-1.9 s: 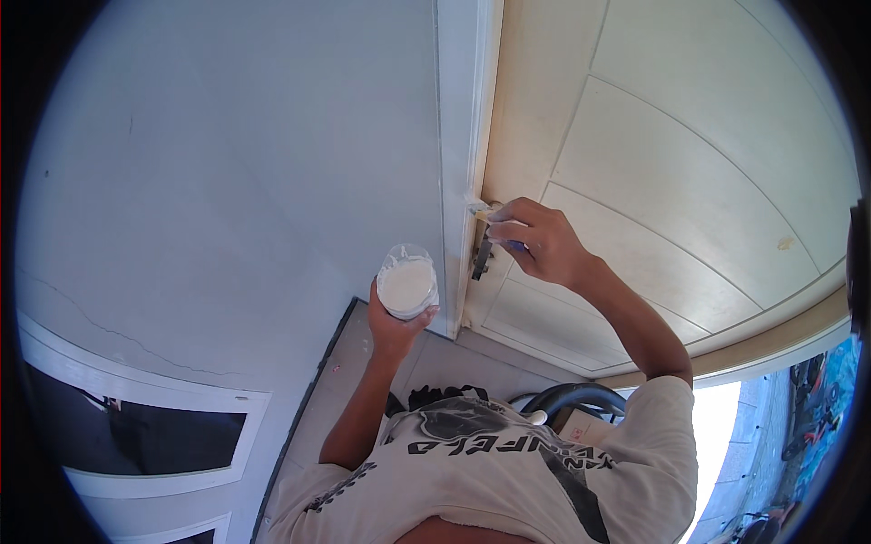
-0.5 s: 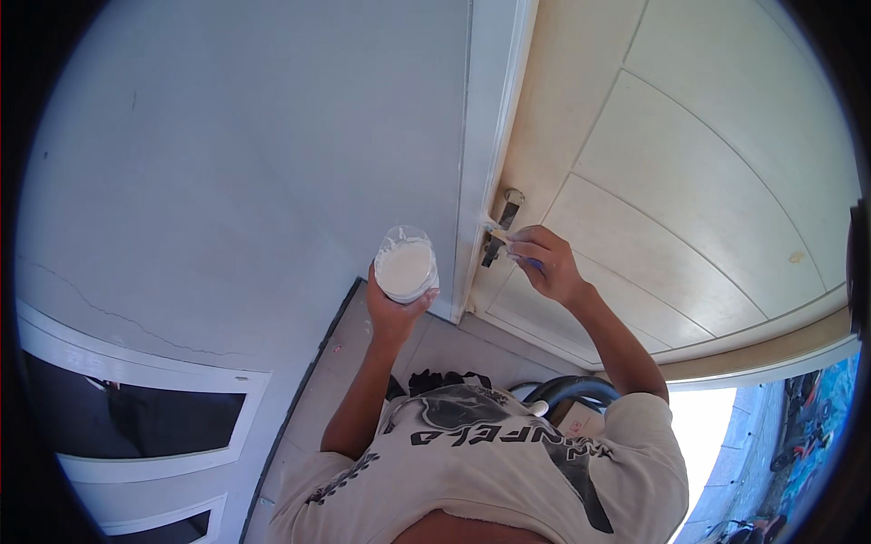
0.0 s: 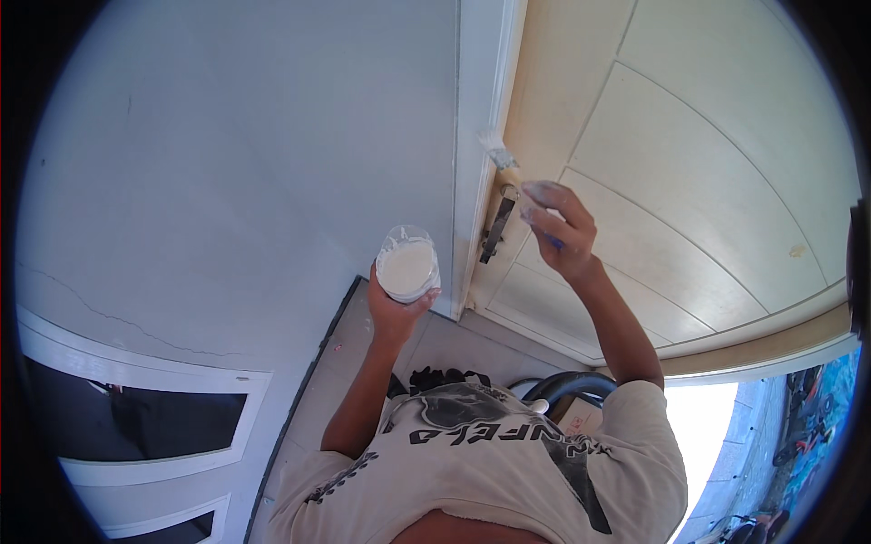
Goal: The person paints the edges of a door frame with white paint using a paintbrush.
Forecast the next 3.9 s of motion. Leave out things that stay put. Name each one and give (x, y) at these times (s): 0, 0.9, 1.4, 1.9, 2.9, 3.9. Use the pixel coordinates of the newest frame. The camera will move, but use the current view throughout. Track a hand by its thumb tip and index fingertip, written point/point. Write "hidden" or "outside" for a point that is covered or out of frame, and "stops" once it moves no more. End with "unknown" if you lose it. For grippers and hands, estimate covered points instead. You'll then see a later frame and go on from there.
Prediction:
clear plastic cup of white paint: (407, 265) (406, 282) (354, 310) (343, 302) (404, 264) (442, 244)
wooden paintbrush with purple tip: (521, 190) (416, 257) (344, 303) (339, 285) (430, 248) (516, 207)
left hand: (434, 291)/(400, 256) (423, 308)/(388, 258) (379, 338)/(340, 286) (364, 330)/(324, 286) (430, 293)/(395, 248) (464, 272)/(431, 230)
right hand: (524, 212)/(529, 208) (419, 260)/(415, 238) (343, 307)/(342, 291) (338, 282)/(344, 271) (427, 249)/(430, 234) (546, 197)/(538, 196)

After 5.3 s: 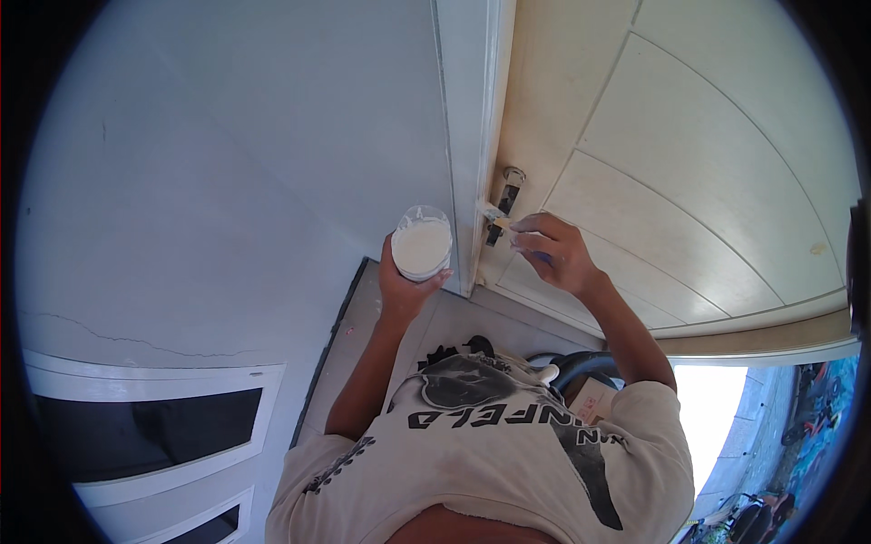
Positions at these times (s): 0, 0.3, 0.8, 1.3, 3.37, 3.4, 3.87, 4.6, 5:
wooden paintbrush with purple tip: (512, 230) (535, 172) (537, 173) (518, 212) (519, 190) (520, 171) (544, 114) (526, 143) (520, 199)
right hand: (521, 247)/(522, 239) (530, 203)/(546, 198) (540, 183)/(553, 168) (525, 216)/(532, 210) (523, 204)/(523, 193) (523, 193)/(524, 181) (546, 143)/(556, 136) (529, 178)/(537, 173) (523, 219)/(521, 207)

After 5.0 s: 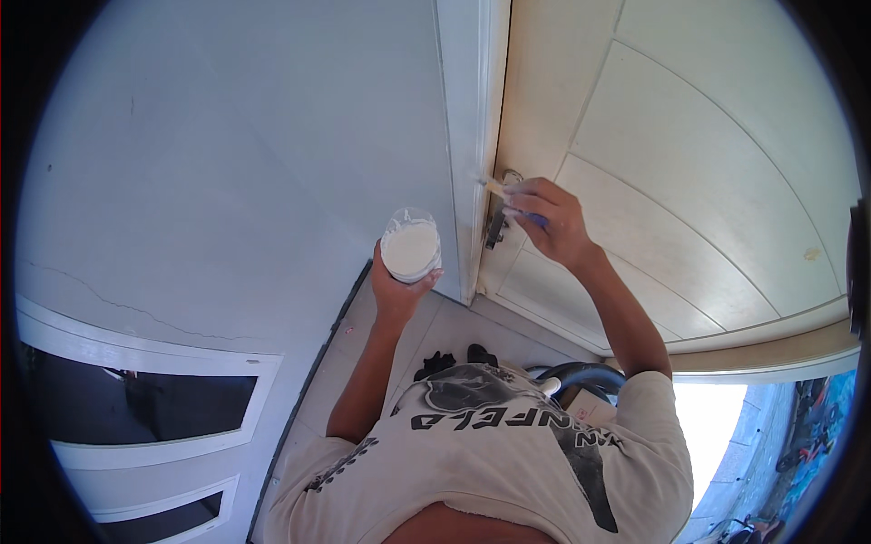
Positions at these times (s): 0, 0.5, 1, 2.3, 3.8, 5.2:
clear plastic cup of white paint: (411, 246) (409, 250) (409, 248) (408, 243) (401, 261) (391, 260)
wooden paintbrush with purple tip: (509, 199) (501, 234) (519, 163) (518, 172) (481, 193) (410, 229)
left hand: (438, 271)/(405, 237) (434, 275)/(401, 240) (434, 273)/(401, 237) (435, 268)/(400, 232) (430, 279)/(382, 247) (417, 279)/(382, 246)
right hand: (512, 218)/(509, 205) (502, 251)/(503, 247) (520, 195)/(526, 187) (525, 195)/(527, 187) (512, 171)/(507, 156) (409, 221)/(412, 217)

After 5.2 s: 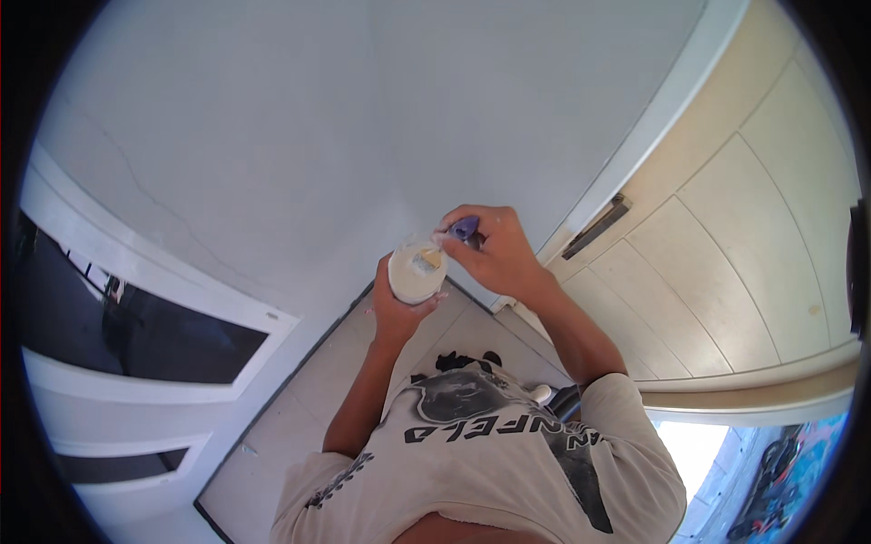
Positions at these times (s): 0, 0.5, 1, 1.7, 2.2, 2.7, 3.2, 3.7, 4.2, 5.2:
clear plastic cup of white paint: (416, 271) (435, 270) (437, 272) (425, 272) (422, 275) (432, 266) (436, 261) (428, 268) (441, 260) (428, 255)
wooden paintbrush with purple tip: (441, 248) (477, 254) (491, 262) (486, 277) (526, 266) (543, 276) (509, 309) (545, 336) (555, 309) (588, 306)
left hand: (443, 298)/(408, 254) (456, 304)/(429, 256) (459, 315)/(427, 253) (453, 319)/(414, 254) (451, 316)/(409, 251) (451, 311)/(428, 241) (431, 304)/(445, 236) (422, 313)/(437, 240) (433, 305)/(445, 241) (419, 298)/(435, 239)
right hand: (441, 238)/(446, 232) (481, 250)/(488, 240) (505, 254)/(508, 243) (526, 273)/(533, 255) (603, 253)/(588, 241) (596, 284)/(587, 276) (549, 338)/(546, 330) (570, 376)/(570, 363) (567, 330)/(568, 323) (601, 348)/(604, 336)

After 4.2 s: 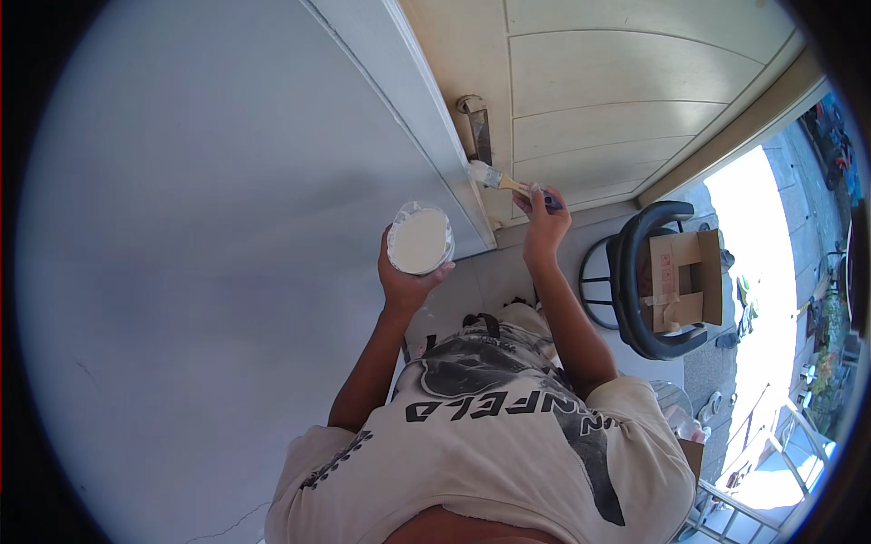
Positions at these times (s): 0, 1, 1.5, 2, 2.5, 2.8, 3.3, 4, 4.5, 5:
clear plastic cup of white paint: (421, 238) (412, 246) (409, 252) (405, 259) (411, 255) (410, 257) (404, 259) (409, 248) (408, 257) (412, 258)
wooden paintbrush with purple tip: (514, 185) (517, 153) (522, 139) (523, 160) (528, 184) (524, 151) (513, 143) (501, 132) (517, 116) (531, 198)
left hand: (448, 266)/(410, 226) (437, 275)/(405, 234) (434, 281)/(403, 241) (431, 285)/(398, 247) (437, 282)/(404, 242) (436, 284)/(402, 244) (428, 283)/(397, 243) (435, 271)/(396, 228) (435, 281)/(398, 240) (443, 283)/(407, 246)
right hand: (535, 186)/(531, 183) (552, 162)/(547, 155) (549, 158)/(547, 151) (543, 167)/(543, 166) (545, 187)/(547, 188) (550, 159)/(549, 156) (548, 155)/(544, 151) (537, 137)/(529, 134) (549, 119)/(542, 118) (543, 191)/(543, 192)

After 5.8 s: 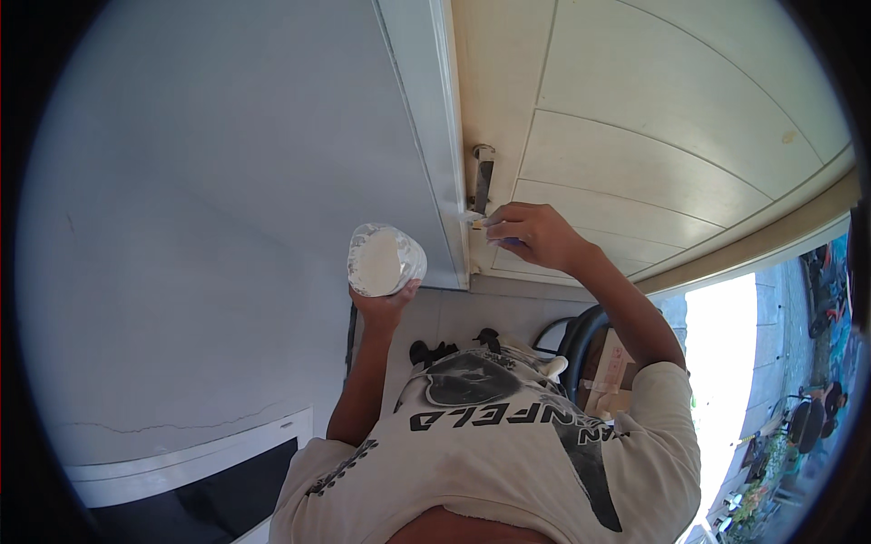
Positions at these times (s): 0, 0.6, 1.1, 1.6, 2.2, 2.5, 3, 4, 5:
clear plastic cup of white paint: (384, 260) (383, 264) (386, 259) (387, 257) (387, 256) (391, 255) (386, 257) (384, 267) (403, 312)
wooden paintbrush with purple tip: (491, 228) (487, 201) (488, 5) (461, 132) (476, 143) outside (427, 90) (481, 196) (350, 241)
left hand: (417, 281)/(378, 250) (421, 279)/(376, 257) (424, 278)/(375, 251) (425, 275)/(375, 250) (425, 272)/(374, 247) (428, 272)/(378, 243) (423, 273)/(374, 248) (422, 276)/(366, 256) (417, 294)/(393, 328)
right hand: (501, 243)/(495, 235) (503, 226)/(495, 221) (503, 62)/(501, 45) (471, 146)/(459, 138) (494, 159)/(482, 152) outside (444, 108)/(435, 99) (498, 193)/(494, 181) (345, 218)/(340, 225)

